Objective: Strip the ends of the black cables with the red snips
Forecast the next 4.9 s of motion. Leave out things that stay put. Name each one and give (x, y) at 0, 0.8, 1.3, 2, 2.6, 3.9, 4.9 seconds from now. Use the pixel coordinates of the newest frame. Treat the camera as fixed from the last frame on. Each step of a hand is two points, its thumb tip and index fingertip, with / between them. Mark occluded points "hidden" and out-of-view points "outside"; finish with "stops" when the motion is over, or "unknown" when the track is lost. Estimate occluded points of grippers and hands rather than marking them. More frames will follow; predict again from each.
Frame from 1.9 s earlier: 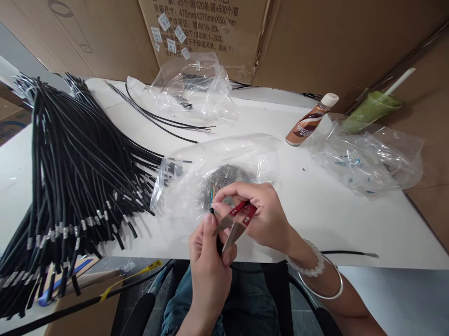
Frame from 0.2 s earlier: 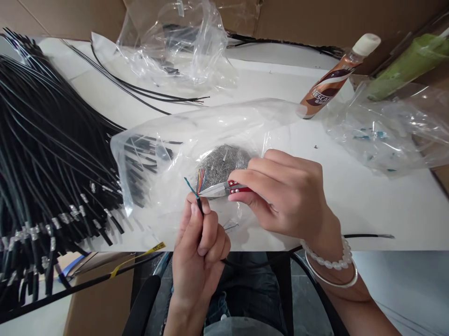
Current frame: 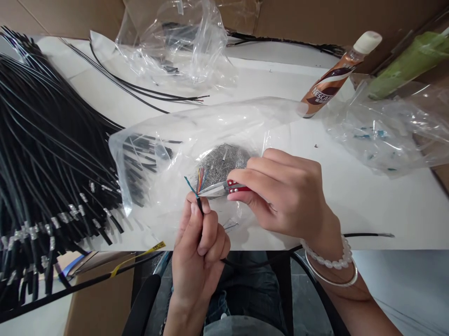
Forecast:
red snips: (226, 189) (232, 187) (235, 189) (233, 187) (274, 245) (246, 246) (263, 250)
black cable: (201, 215) (209, 216) (212, 218) (215, 218) (215, 256) (210, 244) (205, 253)
left hand: (199, 202)/(208, 211) (207, 202)/(214, 211) (209, 207)/(219, 218) (213, 211)/(217, 229) (223, 239)/(223, 243) (224, 232)/(224, 244) (216, 240)/(216, 248)
right hand: (229, 189)/(234, 183) (242, 181)/(239, 179) (249, 182)/(242, 182) (245, 186)/(241, 179) (244, 216)/(238, 216) (237, 214)/(236, 214) (226, 228)/(229, 228)

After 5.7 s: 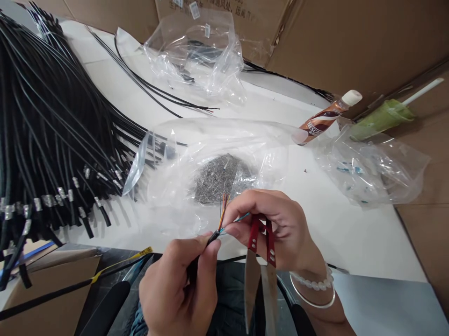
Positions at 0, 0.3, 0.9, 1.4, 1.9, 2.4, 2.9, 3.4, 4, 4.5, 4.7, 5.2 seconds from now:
red snips: (260, 259) (274, 259) (283, 247) (265, 233) (250, 239) (253, 207) (252, 202) (249, 205) (240, 209) (255, 203) (256, 208) (253, 216)
black cable: (197, 261) (196, 265) (196, 270) (208, 239) (202, 262) (210, 252) (206, 251) (203, 254) (209, 227) (204, 224) stops
left hand: (208, 246)/(209, 251) (210, 247)/(212, 255) (208, 252)/(211, 277) (204, 232)/(204, 262) (211, 247)/(214, 260) (223, 239)/(219, 253) (220, 238)/(221, 247) (216, 237)/(214, 253) (210, 225)/(204, 246) (201, 222)/(199, 250) stops
right hand: (225, 236)/(226, 231) (225, 240)/(226, 234) (236, 243)/(224, 240) (228, 231)/(222, 230) (234, 226)/(230, 228) (238, 234)/(242, 226) (240, 236)/(237, 231) (233, 233)/(232, 227) (223, 222)/(225, 216) (228, 209)/(220, 219) (228, 214)/(214, 227) (226, 224)/(221, 230)

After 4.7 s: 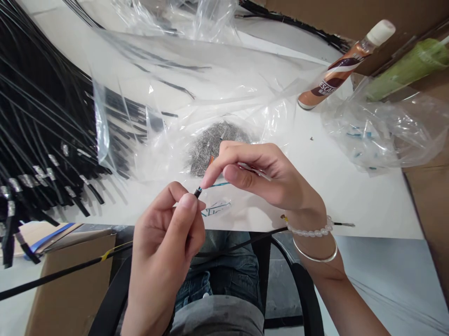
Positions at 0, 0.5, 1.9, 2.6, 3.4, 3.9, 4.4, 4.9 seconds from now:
red snips: (253, 171) (249, 180) (239, 164) (242, 185) (264, 206) (281, 248) (333, 188) (280, 207)
black cable: (196, 196) (192, 197) (183, 215) (192, 188) (204, 199) (220, 221) (218, 211) (201, 227)
left hand: (189, 193)/(192, 221) (187, 192)/(188, 221) (183, 183)/(195, 204) (192, 186)/(190, 213) (199, 195)/(208, 222) (220, 207)/(210, 238) (214, 199)/(209, 233) (217, 212)/(217, 230)
right hand: (219, 180)/(203, 194) (217, 190)/(213, 198) (199, 186)/(198, 175) (200, 185)/(200, 179) (214, 191)/(212, 192) (229, 221)/(227, 221) (248, 178)/(242, 182) (234, 205)/(235, 198)

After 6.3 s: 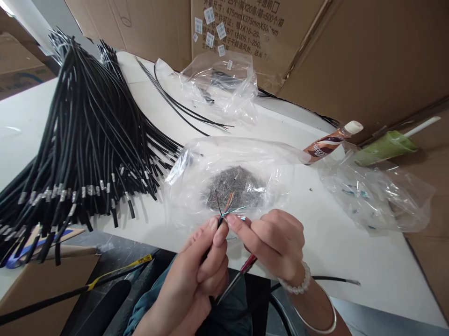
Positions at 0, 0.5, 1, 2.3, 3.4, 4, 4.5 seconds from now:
red snips: (240, 274) (246, 275) (267, 224) (278, 293) (296, 267) (264, 204) (285, 211)
black cable: (210, 245) (215, 232) (204, 252) (235, 235) (209, 216) (209, 220) (227, 249)
left hand: (222, 223)/(217, 250) (215, 231)/(208, 253) (210, 221)/(213, 255) (229, 207)/(232, 231) (210, 211)/(214, 238) (207, 213)/(214, 241) (233, 230)/(228, 267)
right hand: (239, 222)/(231, 220) (244, 222)/(231, 220) (231, 225)/(237, 216) (255, 249)/(241, 241) (261, 234)/(257, 229) (242, 197)/(231, 194) (233, 235)/(238, 226)

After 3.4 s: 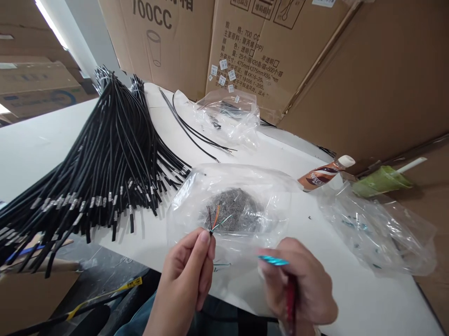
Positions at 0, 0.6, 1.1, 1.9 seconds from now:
red snips: (290, 301) (263, 230) (281, 239) (273, 228)
black cable: (210, 237) (209, 241) (224, 273) (220, 270)
left hand: (211, 232)/(212, 261) (208, 234)/(211, 265) (232, 254)/(223, 294) (228, 248)/(219, 282)
right hand: (258, 261)/(254, 256) (242, 220)/(232, 216) (231, 259)/(236, 250) (236, 240)/(234, 239)

